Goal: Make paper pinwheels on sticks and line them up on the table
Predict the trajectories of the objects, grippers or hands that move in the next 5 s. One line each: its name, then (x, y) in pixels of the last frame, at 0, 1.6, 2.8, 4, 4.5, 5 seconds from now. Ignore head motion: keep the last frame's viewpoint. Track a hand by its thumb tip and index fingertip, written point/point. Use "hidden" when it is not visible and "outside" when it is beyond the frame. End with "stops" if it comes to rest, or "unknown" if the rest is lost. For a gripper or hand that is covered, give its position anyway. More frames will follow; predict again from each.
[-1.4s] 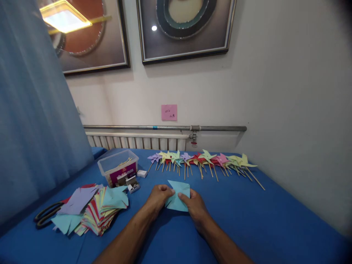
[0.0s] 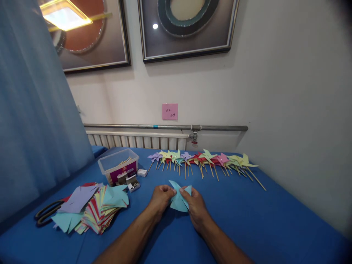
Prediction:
light blue paper pinwheel: (180, 197) (172, 190) (176, 195) stops
left hand: (179, 189)/(173, 193) (173, 186)/(166, 188) (176, 191)/(170, 192) (175, 189)/(168, 191) (177, 190)/(169, 192) (178, 190)/(171, 193)

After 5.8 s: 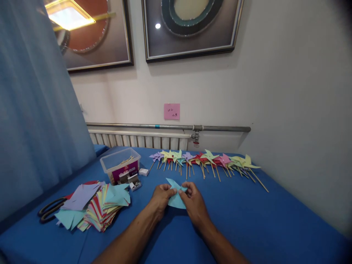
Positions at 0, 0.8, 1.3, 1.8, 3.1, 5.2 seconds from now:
light blue paper pinwheel: (177, 194) (177, 195) (171, 187) (174, 188) (178, 193) (182, 190)
left hand: (180, 190)/(174, 192) (179, 192)/(173, 192) (173, 184)/(166, 187) (176, 187)/(169, 187) (182, 193)/(178, 192) unknown
right hand: (179, 189)/(181, 187) (180, 190)/(181, 177) (176, 195)/(174, 197) (179, 191)/(178, 198) (177, 192)/(180, 189) (182, 188)/(180, 189)

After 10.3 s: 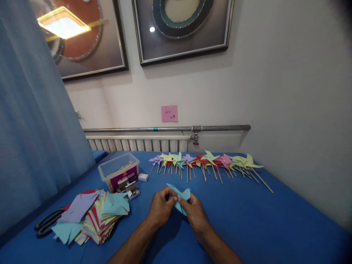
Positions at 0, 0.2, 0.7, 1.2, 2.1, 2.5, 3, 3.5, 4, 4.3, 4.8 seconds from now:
light blue paper pinwheel: (180, 197) (179, 197) (180, 198) (180, 199) (180, 200) (180, 200) (180, 200) (179, 199) (178, 200) (175, 198) (171, 192)
left hand: (176, 197)/(175, 200) (175, 197)/(175, 200) (175, 198)/(175, 200) (175, 199)/(174, 200) (175, 199)/(174, 200) (174, 199)/(174, 199) (175, 198)/(174, 199) (178, 195)/(174, 198) (180, 199)/(175, 200) (175, 195)/(170, 197) (171, 190)/(167, 193)

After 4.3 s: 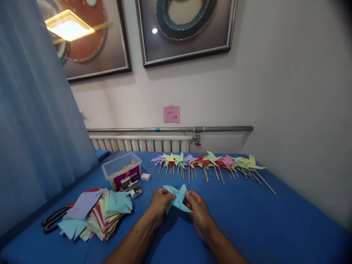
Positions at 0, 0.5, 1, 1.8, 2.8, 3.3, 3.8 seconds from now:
light blue paper pinwheel: (178, 198) (173, 192) (174, 190) (175, 192) (183, 199) (183, 199) (179, 198)
left hand: (177, 195)/(173, 197) (173, 190)/(169, 193) (174, 189)/(170, 193) (175, 189)/(170, 194) (181, 196)/(176, 199) (176, 188)/(172, 197) (166, 179)/(166, 188)
right hand: (184, 189)/(181, 195) (179, 195)/(181, 193) (175, 200)/(177, 202) (181, 192)/(183, 190) (182, 194)/(182, 194) (181, 194)/(183, 194) (180, 197)/(180, 200)

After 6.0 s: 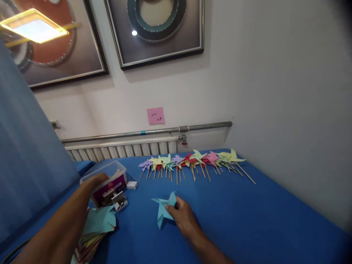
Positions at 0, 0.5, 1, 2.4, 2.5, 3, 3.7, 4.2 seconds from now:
light blue paper pinwheel: (166, 208) (166, 208) (165, 207) (170, 201) stops
right hand: (166, 204)/(166, 205) (165, 204)/(166, 204) (165, 204)/(166, 204) (168, 198)/(170, 197) stops

